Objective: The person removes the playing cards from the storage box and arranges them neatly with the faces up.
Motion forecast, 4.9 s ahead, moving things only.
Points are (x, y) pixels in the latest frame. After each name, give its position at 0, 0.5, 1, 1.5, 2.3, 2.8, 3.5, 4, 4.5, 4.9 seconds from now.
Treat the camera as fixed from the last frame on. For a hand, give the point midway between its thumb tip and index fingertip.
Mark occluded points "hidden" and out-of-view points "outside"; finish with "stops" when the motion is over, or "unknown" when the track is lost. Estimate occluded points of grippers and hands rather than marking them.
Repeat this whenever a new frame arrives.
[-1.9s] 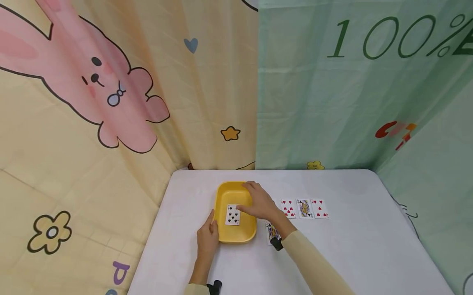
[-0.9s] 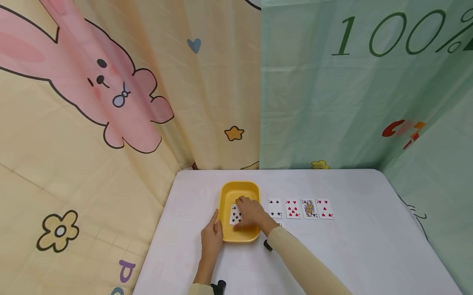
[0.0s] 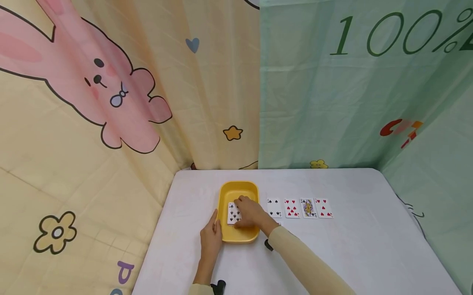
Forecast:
eight of spades card: (234, 213) (241, 208) (268, 207) (288, 217) (296, 232) stops
right hand: (232, 215) (239, 210) (266, 209) (288, 219) (296, 235) (295, 233) (297, 228) (288, 214) (260, 205) (245, 203)

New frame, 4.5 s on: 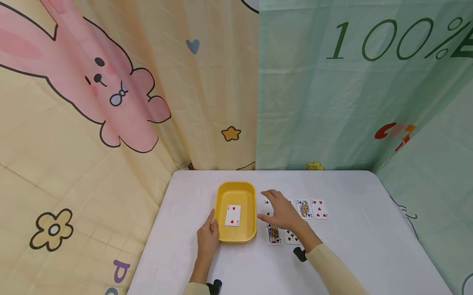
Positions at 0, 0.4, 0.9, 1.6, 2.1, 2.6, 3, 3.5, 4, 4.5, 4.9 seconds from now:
two of hearts card: (233, 216) (233, 216) (233, 216) (231, 216) (231, 215) (247, 200) (285, 205) (307, 228) (311, 231) stops
right hand: (258, 205) (242, 203) (230, 207) (228, 217) (228, 217) (244, 202) (283, 207) (305, 230) (310, 234) stops

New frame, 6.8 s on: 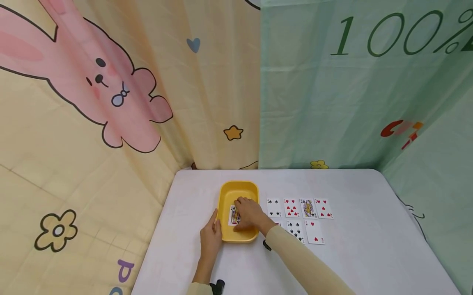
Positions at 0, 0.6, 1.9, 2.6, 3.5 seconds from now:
black king card: (235, 215) (235, 218) (235, 220) (283, 206) (333, 229)
right hand: (232, 218) (232, 220) (232, 222) (280, 208) (332, 231)

